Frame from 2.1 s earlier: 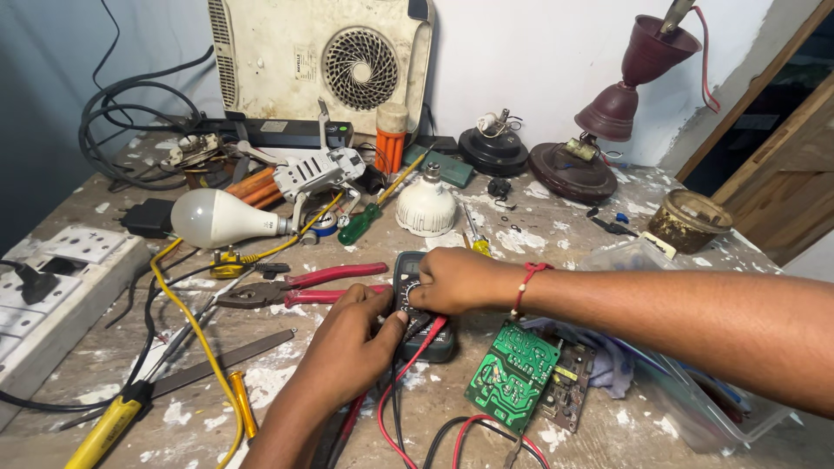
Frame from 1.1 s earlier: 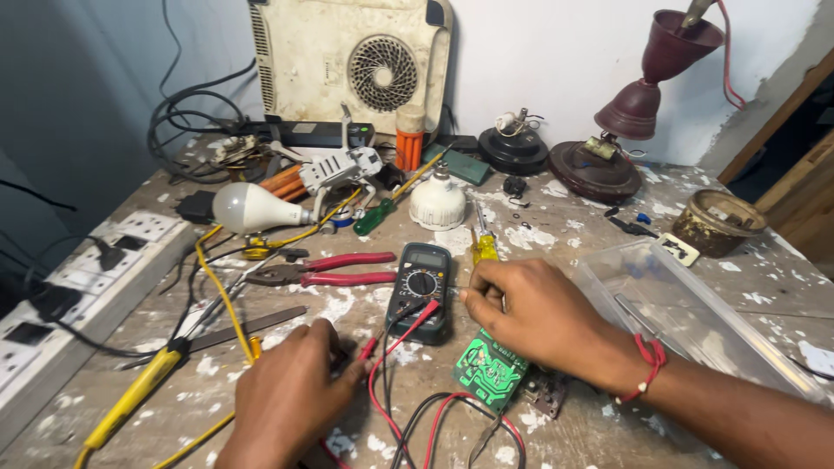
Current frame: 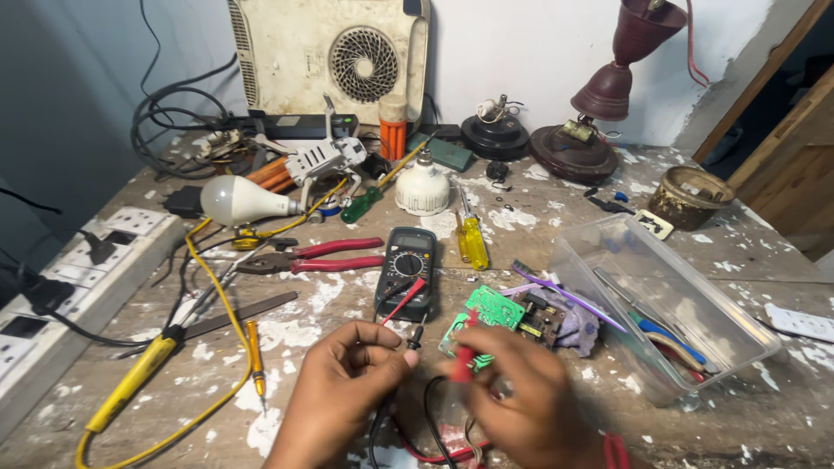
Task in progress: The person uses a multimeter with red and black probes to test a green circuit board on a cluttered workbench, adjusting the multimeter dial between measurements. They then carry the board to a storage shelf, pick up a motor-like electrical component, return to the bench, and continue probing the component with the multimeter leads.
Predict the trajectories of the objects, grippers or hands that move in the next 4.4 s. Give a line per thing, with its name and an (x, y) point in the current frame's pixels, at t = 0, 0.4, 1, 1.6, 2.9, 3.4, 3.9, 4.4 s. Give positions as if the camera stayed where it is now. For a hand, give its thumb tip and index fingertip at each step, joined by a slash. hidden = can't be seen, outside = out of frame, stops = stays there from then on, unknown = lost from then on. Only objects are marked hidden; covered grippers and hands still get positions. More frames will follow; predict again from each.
red multimeter probe: (464, 354) (550, 343) (512, 324) (518, 326) (529, 331) (524, 338) (523, 338) (533, 333)
black multimeter probe: (407, 354) (439, 332) (428, 304) (444, 308) (455, 306) (451, 307) (450, 306) (443, 298)
left hand: (408, 359)/(398, 347) (434, 341)/(439, 319) (424, 312)/(428, 293) (440, 317)/(446, 299) (451, 314)/(452, 295) (449, 315)/(450, 296) (449, 314)/(449, 296) (446, 302)/(448, 285)
right hand: (466, 373)/(465, 335) (534, 333)/(531, 320) (484, 311)/(481, 298) (496, 310)/(491, 300) (510, 308)/(504, 299) (507, 315)/(504, 304) (506, 315)/(501, 303) (519, 307)/(515, 292)

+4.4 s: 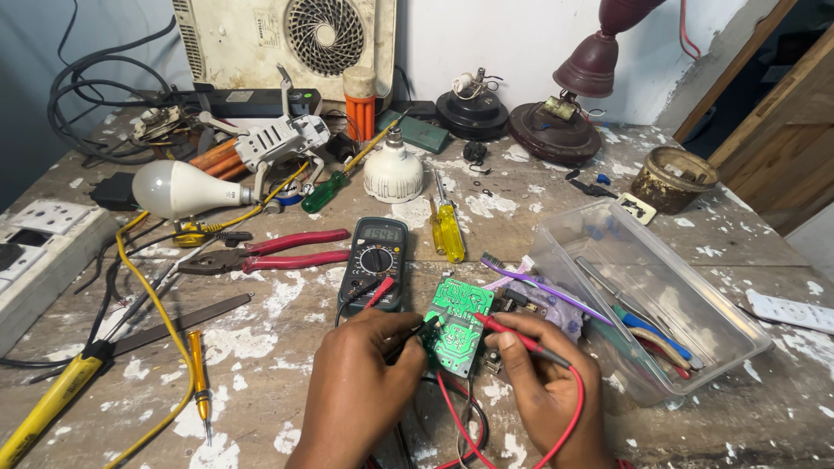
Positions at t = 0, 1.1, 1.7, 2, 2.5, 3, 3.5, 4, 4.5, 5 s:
red multimeter probe: (516, 339) (503, 339) (495, 338) (355, 351) (310, 364) stops
black multimeter probe: (409, 337) (414, 331) (367, 339) (253, 371) (233, 355) hidden hidden hidden hidden hidden
left hand: (413, 345)/(416, 319) (417, 339)/(420, 313) (366, 352)/(358, 313) (261, 374)/(248, 360) (232, 351)/(229, 338) (281, 253)/(281, 254) (304, 219)/(309, 214) (310, 226)/(315, 225) (305, 228)/(309, 229) (296, 234)/(300, 228)
right hand: (507, 341)/(502, 320) (492, 340)/(485, 319) (472, 354)/(468, 325) (335, 429)/(305, 393) (293, 390)/(270, 366) (323, 229)/(339, 229) (329, 224)/(353, 225) (332, 235)/(351, 227) (332, 239)/(342, 223) (347, 224)/(356, 221)

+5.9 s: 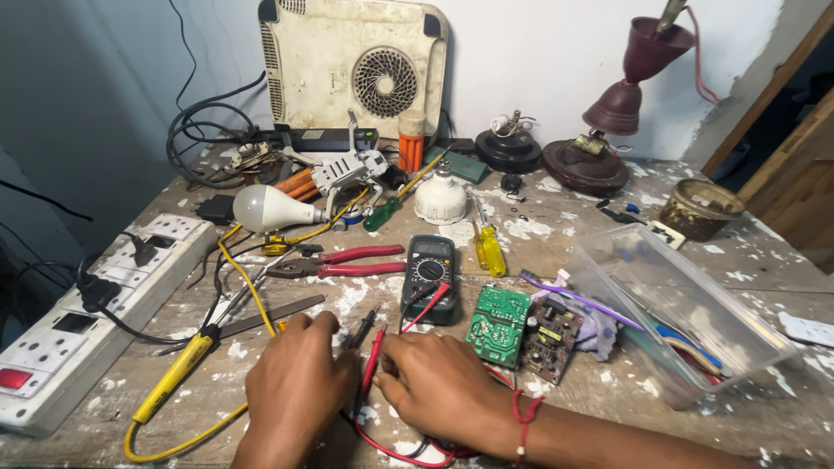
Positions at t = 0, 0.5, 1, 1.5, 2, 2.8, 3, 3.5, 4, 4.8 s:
red multimeter probe: (373, 360) (378, 374) (383, 391) (498, 365) (575, 332) (552, 316) (554, 316) (553, 315) (555, 312) (558, 311)
black multimeter probe: (358, 337) (347, 361) (349, 355) (408, 360) (499, 314) (480, 284) (482, 284) (487, 283) (490, 282) (495, 281)
left hand: (357, 357)/(335, 334) (341, 387)/(317, 383) (356, 370)/(345, 345) (394, 376)/(416, 362) (510, 327)/(505, 318) (488, 296)/(486, 288) (490, 295)/(488, 288) (494, 295)/(492, 286) (498, 294)/(496, 286) (501, 294)/(501, 284)
right hand: (382, 383)/(398, 369) (377, 395)/(362, 386) (415, 409)/(390, 392) (536, 375)/(526, 356) (576, 311)/(581, 297) (535, 288)/(531, 278) (536, 290)/(532, 280) (539, 290)/(536, 280) (543, 287)/(539, 279) (546, 286)/(541, 278)

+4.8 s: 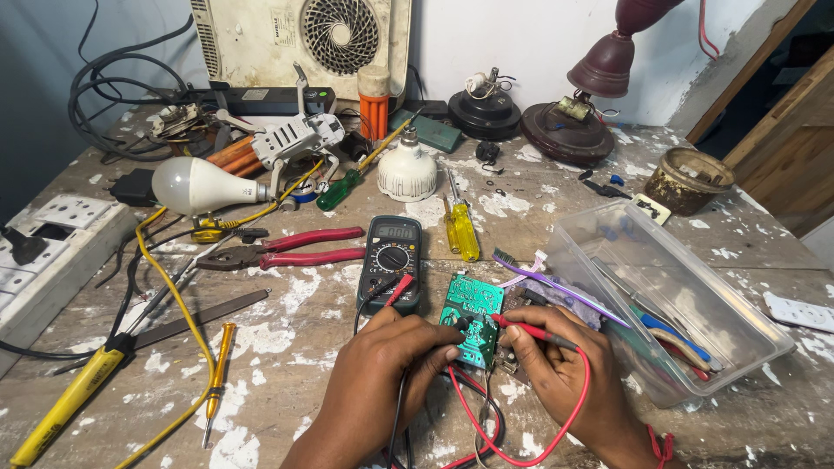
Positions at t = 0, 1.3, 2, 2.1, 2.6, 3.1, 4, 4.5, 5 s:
dark grey digital multimeter: (391, 263) (391, 263) (391, 263) (391, 263) (391, 263) (392, 266) (401, 264) (407, 253) (412, 247)
red multimeter probe: (530, 331) (526, 344) (509, 345) (460, 371) (332, 394) (342, 376) stops
black multimeter probe: (444, 336) (437, 358) (383, 382) (322, 402) (245, 358) hidden hidden hidden hidden
left hand: (452, 356)/(453, 340) (446, 373)/(447, 367) (401, 387)/(407, 371) (339, 400)/(345, 372) (215, 433)/(257, 350) (344, 243)/(339, 241) (388, 206)/(371, 215) (383, 210)/(369, 214) (371, 212)/(360, 219)
right hand: (515, 332)/(509, 318) (514, 355)/(508, 338) (494, 371)/(492, 345) (451, 406)/(437, 375) (328, 440)/(292, 414) (393, 234)/(401, 227) (418, 178)/(407, 176) (411, 183)/(400, 182) (398, 191)/(396, 178)

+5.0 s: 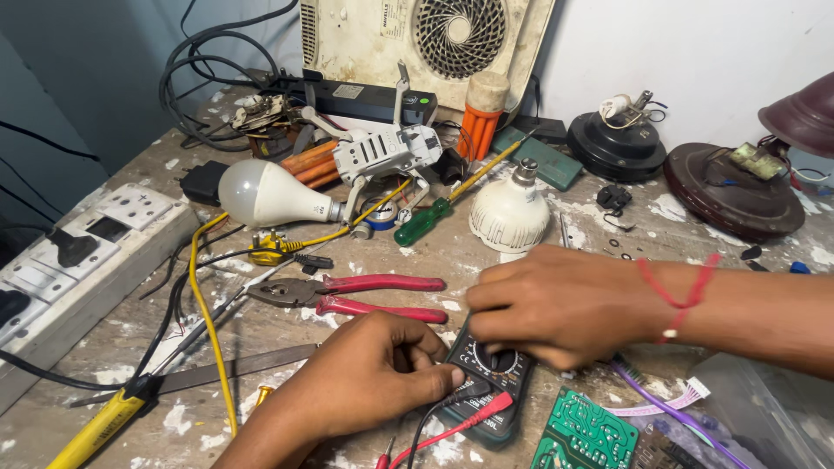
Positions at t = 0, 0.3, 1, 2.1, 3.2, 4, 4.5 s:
dark grey digital multimeter: (493, 362) (491, 365) (489, 362) (469, 385) stops
red multimeter probe: (383, 461) (383, 461) (383, 461) (383, 461) hidden outside outside
left hand: (453, 385)/(432, 388) (459, 391)/(437, 396) (456, 392)/(430, 400) outside outside outside outside
right hand: (505, 357)/(506, 332) (518, 379)/(506, 359) (517, 375)/(498, 357) unknown

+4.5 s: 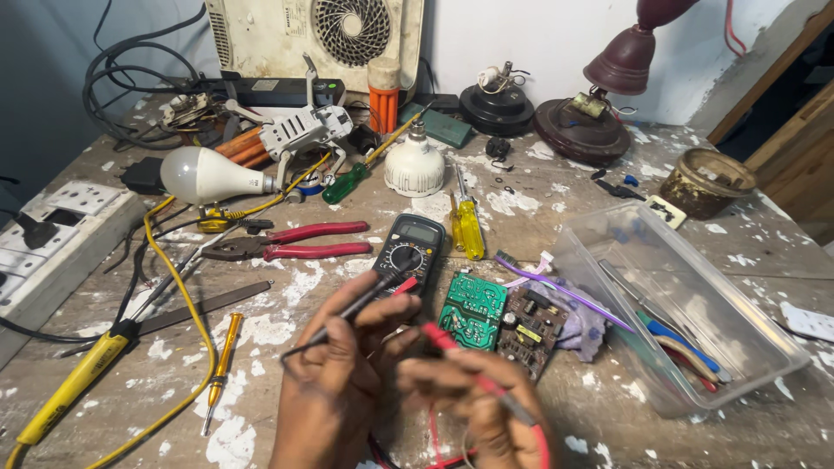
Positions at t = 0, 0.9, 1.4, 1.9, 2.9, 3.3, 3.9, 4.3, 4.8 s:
red multimeter probe: (472, 369) (505, 379) (502, 375) (502, 377) (503, 377) (502, 377) (506, 376) (499, 367) (504, 374)
black multimeter probe: (352, 310) (396, 352) (402, 347) (405, 351) (404, 353) (403, 351) (404, 351) (405, 352) (408, 357)
left hand: (335, 323)/(371, 285) (411, 357)/(414, 344) (418, 352)/(419, 336) (420, 355)/(421, 338) (421, 357)/(420, 339) (419, 356)/(417, 337) (419, 361)/(419, 341) stops
right hand: (490, 398)/(460, 351) (514, 387)/(507, 364) (508, 382)/(503, 358) (507, 384)/(502, 360) (509, 384)/(503, 357) (509, 384)/(502, 359) (510, 381)/(506, 355) stops

